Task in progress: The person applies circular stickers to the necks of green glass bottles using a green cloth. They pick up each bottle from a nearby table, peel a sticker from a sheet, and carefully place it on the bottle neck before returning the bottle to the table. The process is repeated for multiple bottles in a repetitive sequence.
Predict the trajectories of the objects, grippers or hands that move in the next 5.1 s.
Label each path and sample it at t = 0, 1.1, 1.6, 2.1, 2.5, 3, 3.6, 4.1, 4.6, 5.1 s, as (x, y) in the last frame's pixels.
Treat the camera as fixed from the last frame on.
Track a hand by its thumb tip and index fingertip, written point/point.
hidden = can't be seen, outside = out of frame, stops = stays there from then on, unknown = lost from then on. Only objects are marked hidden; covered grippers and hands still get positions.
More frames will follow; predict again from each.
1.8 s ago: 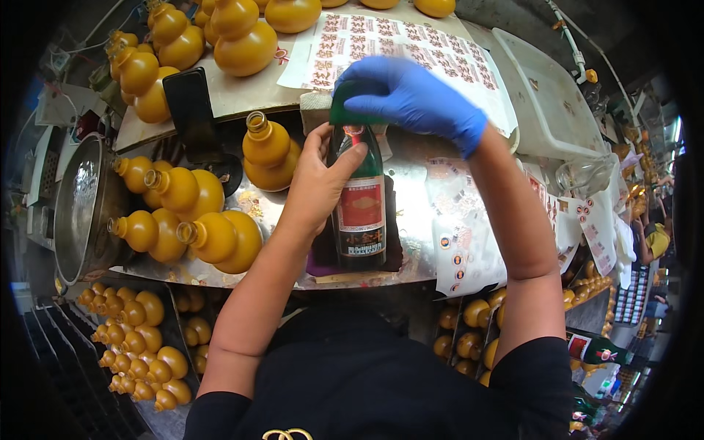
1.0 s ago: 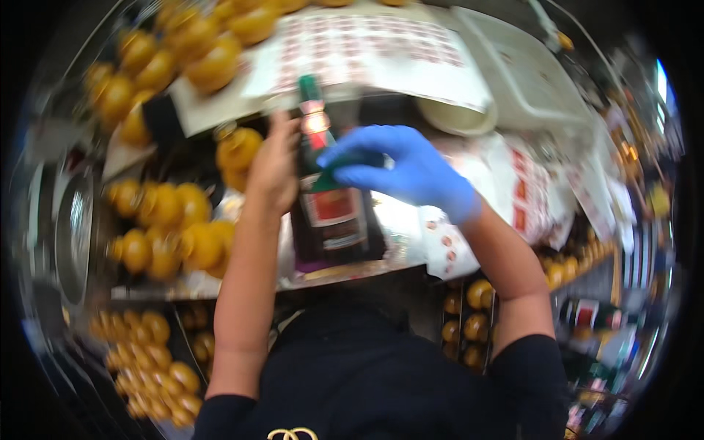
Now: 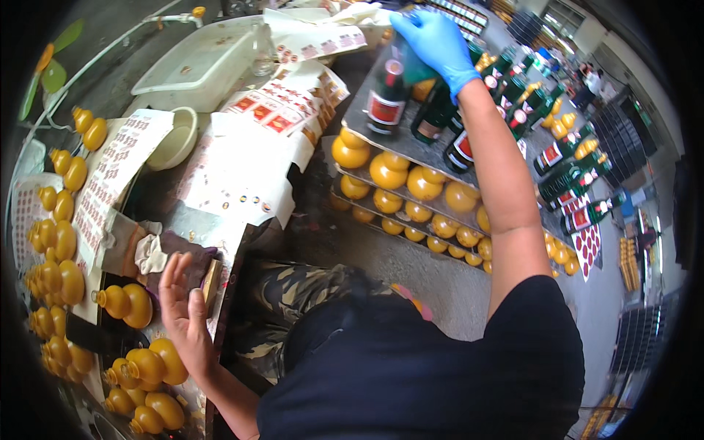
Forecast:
flat green squeegee: (418, 68) (309, 256) (313, 217) (316, 187) (320, 183) (325, 194) (330, 214) (318, 243) (316, 237) (318, 235)
small sheet of medal stickers: hidden hidden (194, 69) (194, 69) (194, 69) (194, 69) (194, 69) (178, 92) (176, 89) (168, 93)
left hand: (196, 289)/(176, 256) (160, 79)/(159, 81) (202, 58)/(205, 58) (253, 100)/(246, 103) (247, 107)/(238, 96) (246, 98)/(241, 97) (210, 56)/(212, 55) (183, 107)/(191, 100) (200, 109)/(194, 102) (179, 122)/(181, 120)
right hand: (391, 19)/(403, 25) (276, 229)/(272, 224) (297, 230)/(297, 236) (317, 160)/(309, 169) (315, 159)/(308, 165) (317, 169)/(312, 175) (324, 188)/(314, 200) (306, 218)/(305, 226) stops

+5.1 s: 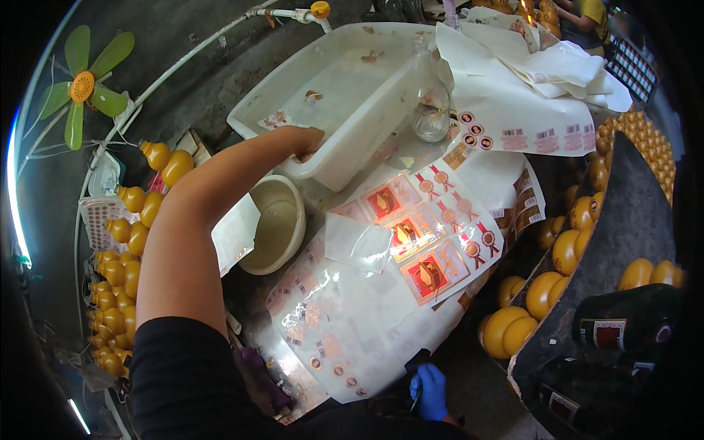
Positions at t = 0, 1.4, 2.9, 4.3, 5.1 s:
flat green squeegee: (417, 398) (395, 397) (422, 413) (439, 395) outside
small sheet of medal stickers: (286, 126) hidden (326, 391) (384, 361) hidden
round medal sticker with red ribbon: hidden hidden hidden (415, 375) (253, 419)
right hand: (420, 367)/(416, 374) (406, 366)/(405, 350) (420, 383)/(403, 388) (425, 376)/(420, 368) (272, 431)/(262, 417)

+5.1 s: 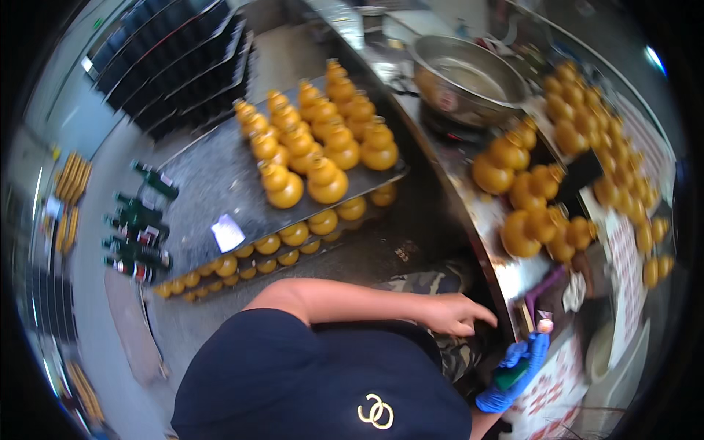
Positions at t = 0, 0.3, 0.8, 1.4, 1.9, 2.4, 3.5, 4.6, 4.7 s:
flat green squeegee: (508, 376) (478, 301) (452, 282) (461, 339) (487, 408) (506, 396) outside (455, 393) (450, 396)
green glass bottle with red label: (143, 255) (143, 255) (150, 259) (253, 196) (582, 294) (583, 294) (578, 292) (507, 322) (498, 323)
round medal sticker with red ribbon: (544, 324) (479, 242) (446, 228) (486, 284) (527, 383) (545, 370) hidden hidden hidden
left hand: (469, 338)/(490, 323) (242, 191)/(241, 178) (120, 241)/(115, 249) (155, 164)/(190, 143) (647, 229)/(634, 247) (653, 244)/(647, 263) (649, 244)/(642, 251) (564, 335)/(571, 300) (549, 338)/(561, 298)
right hand: (533, 345)/(541, 331) (484, 258)/(483, 248) (452, 239)/(452, 230) (485, 296)/(482, 287) (521, 389)/(523, 384) (541, 378)/(544, 372) outside (473, 359)/(497, 347) (470, 362)/(490, 349)

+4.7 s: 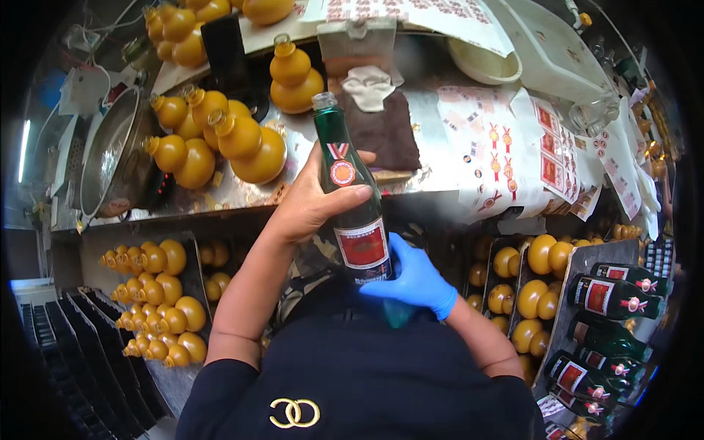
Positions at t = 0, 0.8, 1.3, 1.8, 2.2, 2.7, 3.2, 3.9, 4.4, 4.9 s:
flat green squeegee: (398, 312) (422, 256) (433, 259) (428, 262) (425, 265) (416, 266) (414, 267) (412, 270) (411, 270) (418, 262)
green glass bottle with red label: (353, 209) (365, 255) (367, 252) (361, 256) (357, 258) (352, 255) (351, 254) (351, 254) (352, 253) (355, 248)
left hand: (367, 189)/(343, 131) (389, 249)/(374, 168) (385, 238)/(373, 174) (351, 193)/(359, 149) (350, 193)/(357, 150) (336, 207)/(344, 186) (338, 211)/(348, 199) (342, 204)/(342, 198) (344, 204)/(344, 197) (337, 202)/(336, 186)
right hand: (363, 283)/(373, 237) (371, 202)/(365, 192) (377, 210)/(364, 204) (366, 222)/(352, 211) (361, 225)/(351, 217) (353, 221)/(344, 212) (353, 220)/(344, 211) (352, 233)/(346, 215) (353, 234)/(347, 214) (361, 217)/(349, 207)

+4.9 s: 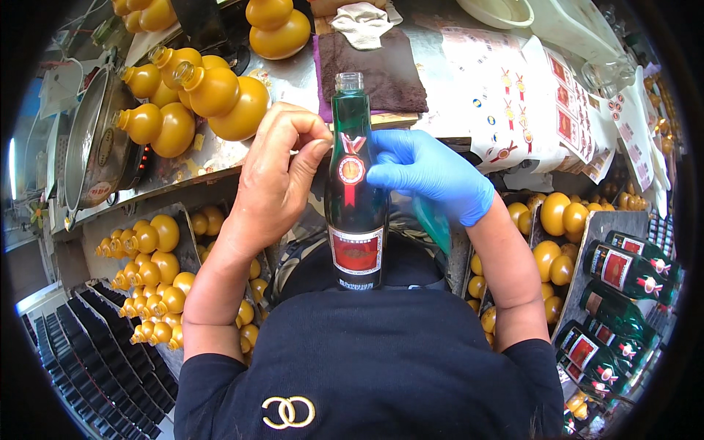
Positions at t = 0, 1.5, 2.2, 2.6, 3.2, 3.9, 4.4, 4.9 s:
flat green squeegee: (432, 222) (438, 217) (430, 184) (424, 169) (426, 279) (353, 249) (386, 233) (393, 180)
green glass bottle with red label: (355, 207) (356, 210) (382, 208) (386, 211) (352, 205) (58, 196) (85, 155) (73, 132)
left hand: (330, 152)/(327, 132) (338, 163)/(338, 117) (400, 202)/(392, 136) (401, 206)/(392, 142) (338, 283)/(343, 173) (69, 210)/(46, 193) (84, 184)/(73, 152) (71, 195)/(99, 116)
right hand: (360, 169)/(346, 158) (381, 131)/(375, 171) (431, 191)/(426, 161) (422, 181)/(417, 158) (366, 270)/(362, 240) (296, 210)/(278, 178) (337, 180)/(326, 162) (406, 118)/(381, 150)

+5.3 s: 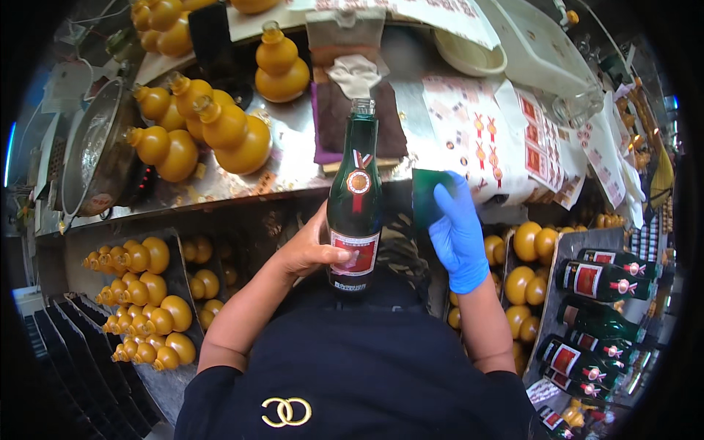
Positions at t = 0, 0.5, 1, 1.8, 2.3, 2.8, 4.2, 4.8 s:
flat green squeegee: (430, 196) (377, 198) (350, 221) (385, 257) (386, 249) (370, 204) (356, 213) (350, 233)
green glass bottle with red label: (355, 209) (342, 222) (341, 227) (336, 231) (341, 234) stops
left hand: (350, 254)/(362, 199) (354, 253)/(344, 200) (351, 258)/(343, 205) (333, 254)/(331, 202) (337, 201)/(348, 183) (334, 202)/(350, 181) (326, 199)/(342, 180) (326, 199)/(344, 182)
right hand: (435, 192)/(437, 172) (380, 206)/(378, 174) (372, 233)/(351, 218) (335, 234)/(327, 206) (352, 216)/(342, 208) (369, 211)/(368, 186) (372, 236)/(355, 222) (372, 242)/(359, 230)

